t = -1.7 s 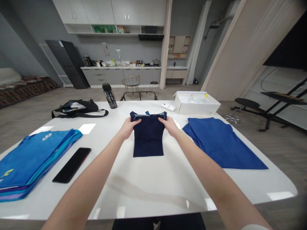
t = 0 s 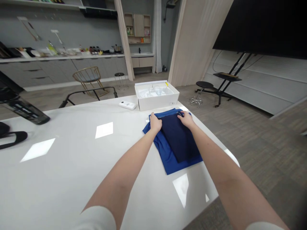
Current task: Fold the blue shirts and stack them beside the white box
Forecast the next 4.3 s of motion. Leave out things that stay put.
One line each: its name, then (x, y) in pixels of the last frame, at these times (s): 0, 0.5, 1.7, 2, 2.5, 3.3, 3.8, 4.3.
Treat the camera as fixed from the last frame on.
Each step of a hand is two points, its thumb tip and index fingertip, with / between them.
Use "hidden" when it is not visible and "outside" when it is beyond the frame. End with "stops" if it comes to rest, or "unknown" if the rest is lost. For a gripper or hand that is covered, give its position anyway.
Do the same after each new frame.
blue Yantai marathon T-shirt: outside outside outside outside hidden hidden outside (34, 178)
left hand: (163, 119)/(157, 111) (154, 138)/(157, 132) outside outside outside unknown
right hand: (178, 116)/(180, 112) (167, 128)/(167, 121) outside outside outside outside outside (88, 135)/(87, 134)

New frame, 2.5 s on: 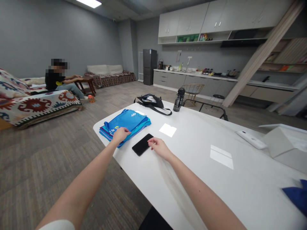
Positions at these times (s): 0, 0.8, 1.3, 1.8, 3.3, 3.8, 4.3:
blue Yantai marathon T-shirt: (125, 122) (130, 119) (174, 154) (218, 150) (216, 176) (215, 163) (212, 154)
left hand: (129, 132)/(128, 133) (136, 124)/(137, 125) (192, 132)/(192, 127) (194, 128)/(200, 125) (265, 175)/(290, 156) (256, 158)/(245, 154) (261, 121)/(257, 124)
right hand: (149, 143)/(148, 143) (152, 141)/(152, 133) (205, 140)/(195, 134) outside (269, 173)/(264, 168) (306, 171)/(297, 158) outside

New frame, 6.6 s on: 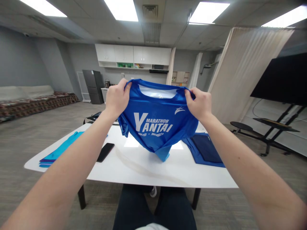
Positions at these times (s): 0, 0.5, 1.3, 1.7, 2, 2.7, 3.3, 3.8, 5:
blue Yantai marathon T-shirt: (156, 128) (156, 137) (151, 156) (152, 152) (152, 154) (153, 154) (153, 150) stops
left hand: (130, 84)/(129, 86) (129, 48)/(122, 55) (144, 125)/(141, 127) (142, 125)/(142, 123) (142, 130)/(143, 128) (131, 127)/(129, 128) (133, 124)/(132, 124) (148, 127)/(146, 126) (152, 132)/(150, 130)
right hand: (187, 90)/(187, 96) (196, 55)/(196, 62) (160, 125)/(162, 127) (162, 125)/(163, 125) (165, 129)/(167, 130) unknown

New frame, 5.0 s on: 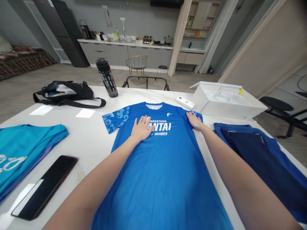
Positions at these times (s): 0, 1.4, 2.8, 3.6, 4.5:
left hand: (154, 126)/(150, 118) (134, 114)/(130, 108) (145, 197)/(143, 173) outside/(144, 216) (152, 143)/(154, 135)
right hand: (187, 114)/(186, 113) (175, 114)/(180, 111) (183, 196)/(183, 173) outside/(193, 218) (171, 142)/(170, 136)

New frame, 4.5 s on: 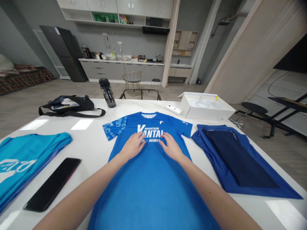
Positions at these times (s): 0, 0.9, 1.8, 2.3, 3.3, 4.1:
left hand: (145, 142)/(147, 136) (139, 125)/(141, 123) (137, 118)/(136, 114) (127, 122)/(127, 118) (122, 121)/(124, 117) (145, 161)/(144, 149)
right hand: (160, 140)/(160, 136) (163, 126)/(164, 124) (156, 117)/(157, 114) (174, 122)/(178, 119) (175, 121)/(177, 118) (165, 158)/(166, 146)

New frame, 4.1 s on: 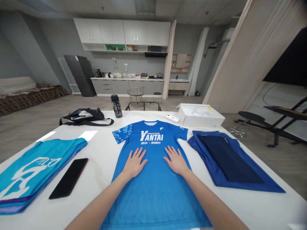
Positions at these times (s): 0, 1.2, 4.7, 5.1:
blue Yantai marathon T-shirt: (153, 163) (153, 163) (145, 170) (141, 168)
left hand: (147, 160)/(146, 151) (153, 213)/(154, 189) (152, 199)/(148, 199) (150, 202)/(150, 186)
right hand: (164, 157)/(165, 149) (180, 215)/(177, 190) (152, 130)/(152, 128) (153, 165)/(152, 160)

